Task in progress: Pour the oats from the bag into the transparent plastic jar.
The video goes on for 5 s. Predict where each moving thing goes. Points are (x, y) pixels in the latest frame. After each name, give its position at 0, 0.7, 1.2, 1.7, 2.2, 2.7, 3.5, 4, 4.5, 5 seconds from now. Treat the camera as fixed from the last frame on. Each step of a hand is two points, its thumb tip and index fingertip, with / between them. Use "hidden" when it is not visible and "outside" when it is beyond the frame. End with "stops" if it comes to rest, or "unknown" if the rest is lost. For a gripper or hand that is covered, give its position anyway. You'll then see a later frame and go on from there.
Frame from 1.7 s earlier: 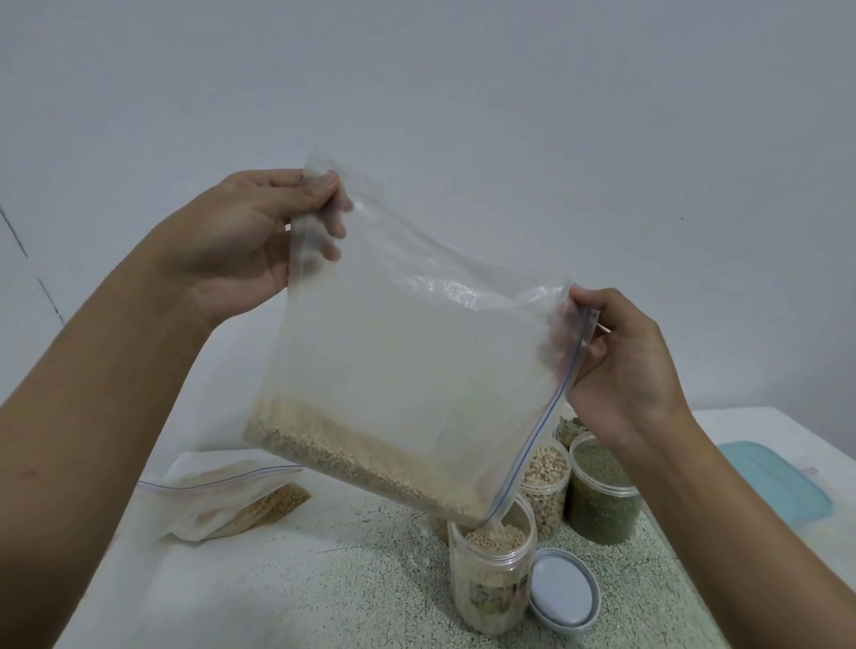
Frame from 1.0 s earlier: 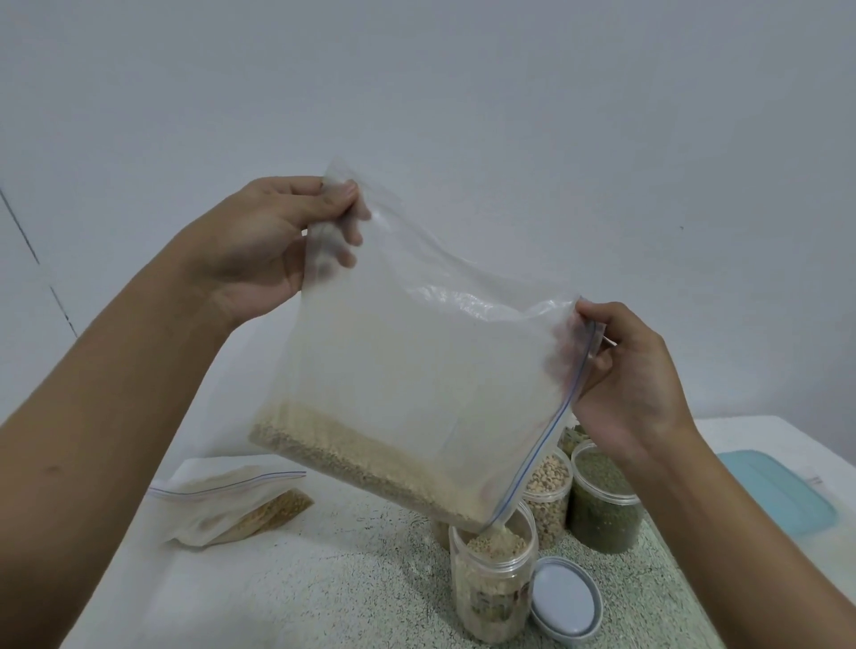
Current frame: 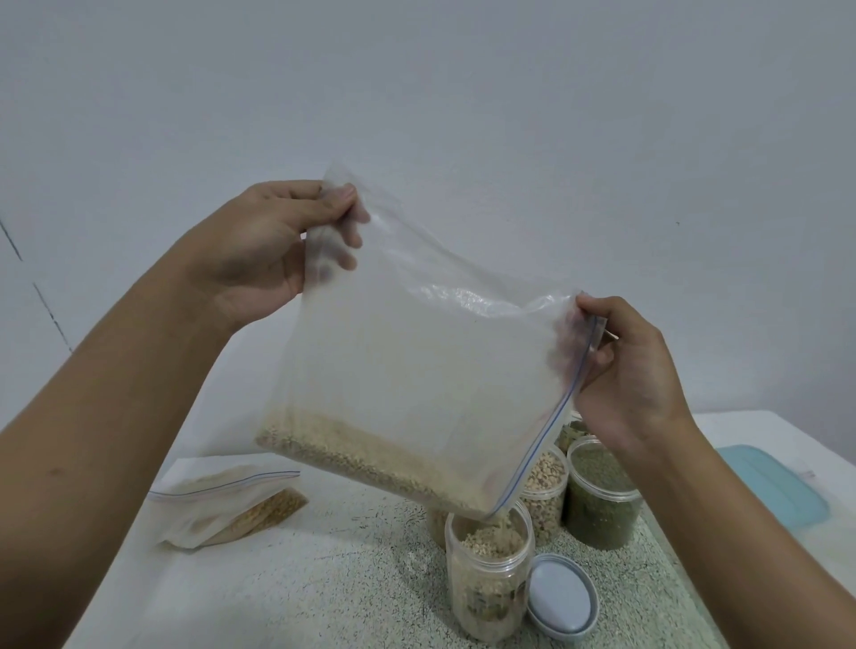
clear zip bag for oats: (424, 375) (418, 371) (420, 372) (412, 376) (404, 376) (417, 372) (435, 367) (414, 376) (409, 365) (417, 350)
left hand: (355, 195)/(366, 225) (353, 193)/(364, 222) (356, 195)/(367, 223) (358, 195)/(367, 224) (340, 197)/(352, 223) (356, 191)/(368, 216) (382, 189)/(391, 218) (364, 195)/(380, 222) (364, 185)/(378, 215) (374, 167)/(386, 197)
right hand: (574, 300)/(578, 306) (559, 304)/(563, 309) (557, 312)/(562, 322) (550, 320)/(553, 326) (543, 317)/(539, 325) (552, 311)/(552, 323) (580, 314)/(588, 329) (574, 322)/(595, 352) (564, 320)/(585, 344) (568, 311)/(581, 329)

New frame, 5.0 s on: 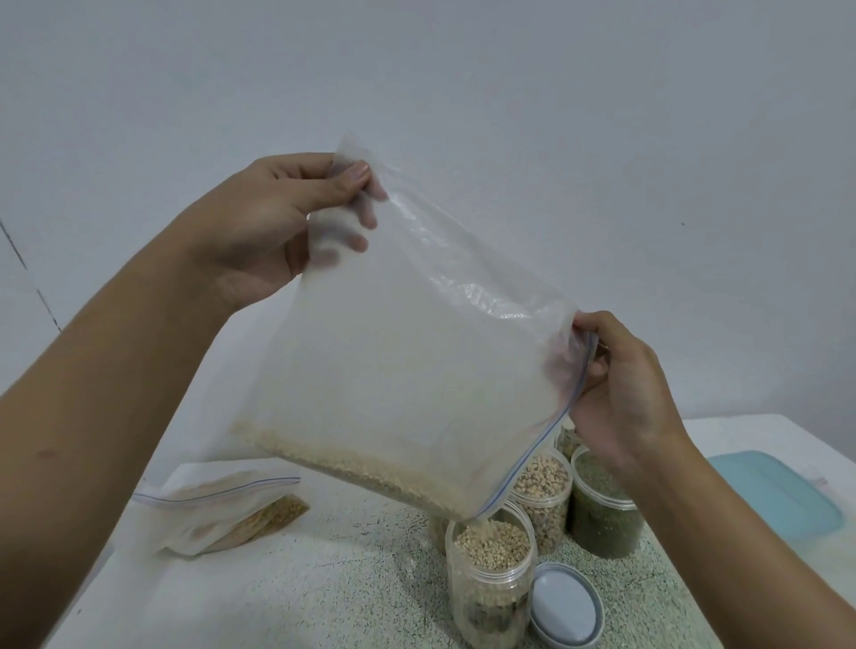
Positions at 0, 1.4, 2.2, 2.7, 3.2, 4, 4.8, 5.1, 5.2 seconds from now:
clear zip bag for oats: (415, 357) (418, 363) (430, 347) (428, 353) (430, 346) (431, 359) (427, 365) (425, 378) (425, 381)
left hand: (369, 172)/(381, 202) (379, 176)/(391, 206) (393, 154)/(402, 185) (393, 157)/(404, 185) (396, 144)/(406, 177) (414, 155)/(422, 187) (403, 171)/(418, 205) (361, 269)/(383, 237) (353, 297)/(359, 273)
right hand: (570, 317)/(583, 335) (575, 327)/(599, 356) (588, 310)/(607, 334) (590, 314)/(611, 344) (598, 313)/(623, 345) (597, 329)/(573, 353) (597, 324)/(596, 350) (587, 335)/(575, 348) (585, 336)/(575, 351)

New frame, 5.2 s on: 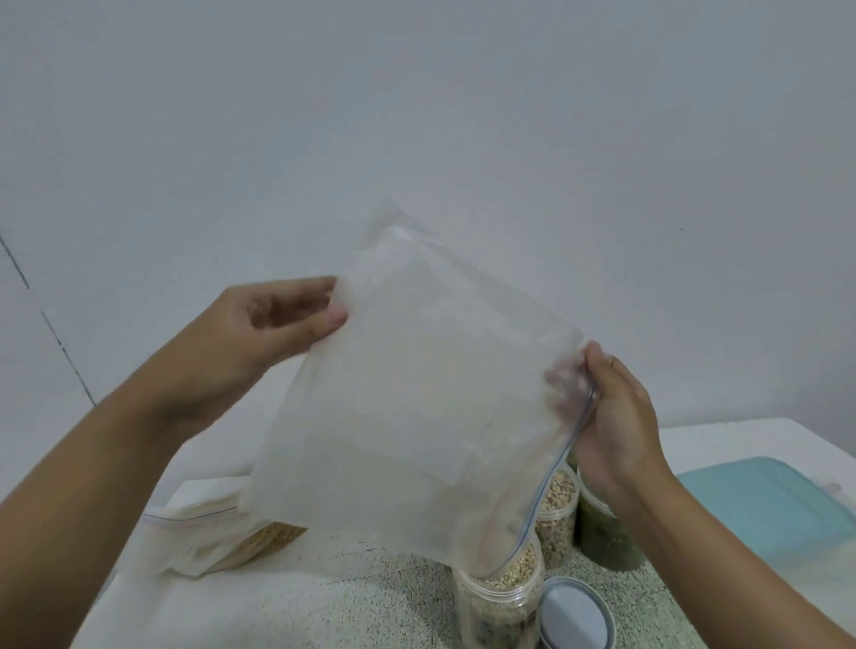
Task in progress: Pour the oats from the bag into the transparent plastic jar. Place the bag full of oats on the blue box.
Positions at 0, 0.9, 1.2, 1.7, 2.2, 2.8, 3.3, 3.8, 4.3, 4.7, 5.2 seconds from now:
clear zip bag for oats: (425, 396) (465, 378) (463, 371) (448, 386) (410, 405) (401, 458) (403, 469) (434, 436) (416, 428) (453, 457) (531, 470)
left hand: (350, 315)/(356, 290) (377, 352)/(396, 368) (357, 349)/(382, 366) (324, 379)/(328, 382) (284, 429)/(293, 448) (306, 481)/(299, 493) (418, 303)/(439, 302) (438, 285)/(424, 324) (374, 257)/(374, 295) (372, 324)/(375, 346) (436, 351)/(448, 341)
right hand: (586, 347)/(577, 362) (598, 363)/(570, 359) (599, 359)/(571, 356) (599, 355)/(570, 353) (564, 315)/(550, 338) (490, 288)/(486, 318) (455, 301)/(454, 314) (478, 347)/(473, 326) (478, 447)/(477, 448) (524, 390)/(524, 387) (631, 365)/(610, 346)

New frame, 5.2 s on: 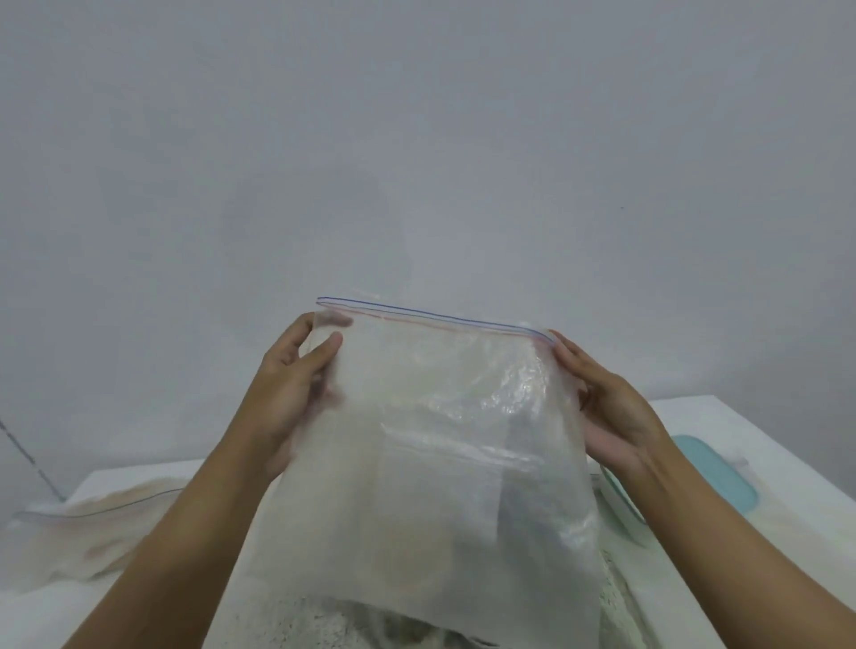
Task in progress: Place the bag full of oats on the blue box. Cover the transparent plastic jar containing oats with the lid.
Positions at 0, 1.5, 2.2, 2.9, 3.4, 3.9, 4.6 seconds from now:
clear zip bag for oats: (431, 468) (774, 600) (785, 614) (759, 600) stops
plastic box with blue lid: (702, 479) (702, 479) (676, 479) (745, 367) (711, 483) (703, 501) (703, 501)
left hand: (344, 336)/(357, 325) (614, 476)/(642, 509) (614, 453)/(592, 454) (662, 325)/(658, 324) (633, 446)/(640, 456) (661, 455)/(666, 446) (430, 506)/(421, 481)
right hand: (552, 351)/(536, 330) (756, 470)/(746, 469) (764, 474)/(757, 474) (742, 455)/(742, 459) (737, 453)/(735, 463) (735, 427)/(729, 424) (520, 585)/(495, 558)

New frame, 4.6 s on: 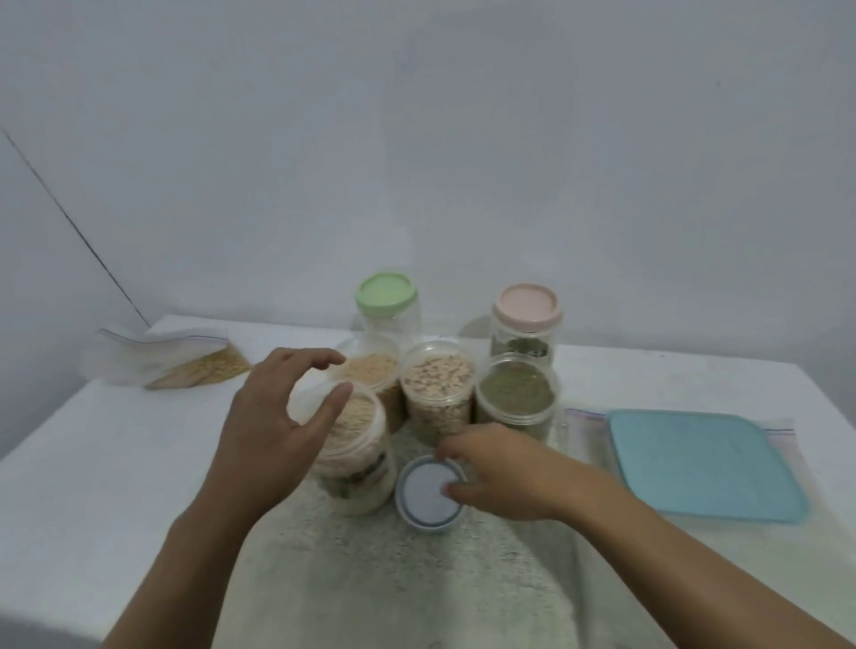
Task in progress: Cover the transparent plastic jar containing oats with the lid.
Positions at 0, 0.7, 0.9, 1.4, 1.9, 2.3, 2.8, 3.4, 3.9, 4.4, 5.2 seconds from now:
transparent oats jar: (350, 455) (349, 455) (352, 455) (356, 472) (354, 484) (359, 482) (358, 473) (359, 476) (355, 486) (357, 486) (328, 478)
pale blue round lid: (431, 492) (413, 479) (408, 425) (329, 405) (316, 418) (319, 416) (328, 422) (320, 420) (318, 419) (324, 416) (327, 423)
left hand: (347, 387)/(345, 362) (332, 434)/(343, 382) (332, 449)/(345, 388) (351, 459)/(346, 384) (347, 465)/(350, 390) (349, 475)/(357, 402) (349, 474)/(359, 401) (354, 475)/(359, 402) (349, 479)/(357, 401) (354, 481)/(360, 408) (295, 407)/(335, 392)
right hand: (441, 482)/(433, 454) (407, 471)/(422, 474) (385, 418)/(401, 426) (286, 429)/(319, 412) (273, 446)/(293, 415) (271, 439)/(296, 381) (280, 395)/(345, 383) (277, 418)/(315, 385) (271, 429)/(308, 387) (281, 435)/(307, 391) (291, 474)/(342, 393)

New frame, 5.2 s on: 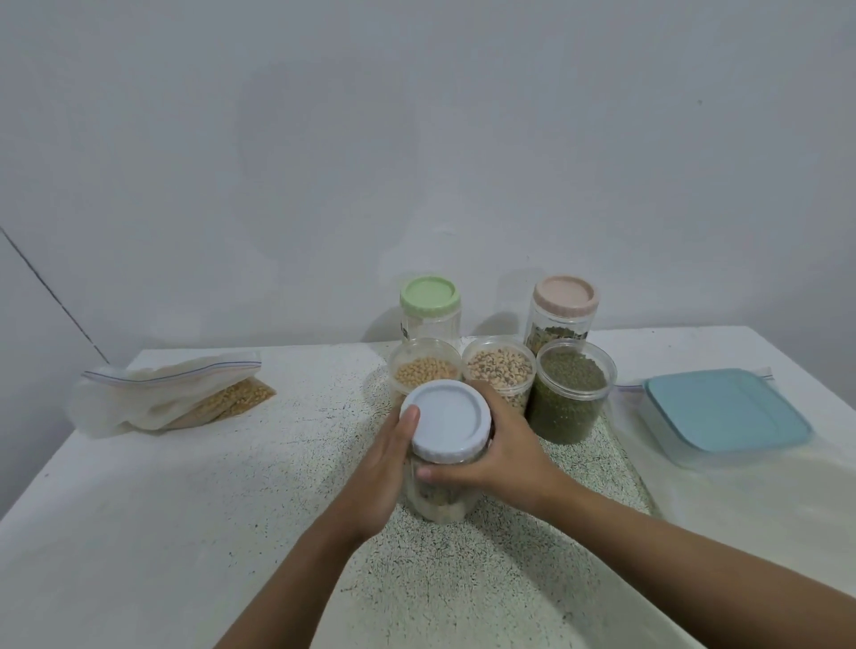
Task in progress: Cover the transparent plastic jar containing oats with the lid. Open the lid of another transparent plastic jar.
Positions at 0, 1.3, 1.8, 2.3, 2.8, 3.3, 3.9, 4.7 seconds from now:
transparent oats jar: (445, 475) (633, 309) (570, 318) (555, 323) stops
pale blue round lid: (445, 419) (644, 261) (576, 283) (561, 292) stops
clear jar with pink lid: (560, 317) (564, 311) (506, 318) (500, 311) stops
empty transparent jar with green lid: (431, 327) (431, 327) (431, 327) (431, 327) (394, 321) (320, 440) (314, 485) (336, 464)
green round lid: (431, 296) (431, 296) (431, 296) (431, 296) (393, 282) (314, 381) (302, 423) (301, 397)
left hand: (415, 407)/(433, 390) (589, 287)/(576, 279) (529, 285)/(517, 280) (474, 267)/(466, 254) (396, 273)/(384, 252) (292, 351)/(297, 348) (336, 508)/(337, 436) (339, 472)/(336, 424)
right hand: (421, 475)/(443, 390) (606, 284)/(646, 252) (548, 309)/(576, 276) (520, 273)/(528, 249) (415, 293)/(412, 260) (296, 437)/(292, 329) (235, 458)/(279, 387) (271, 422)/(265, 383)

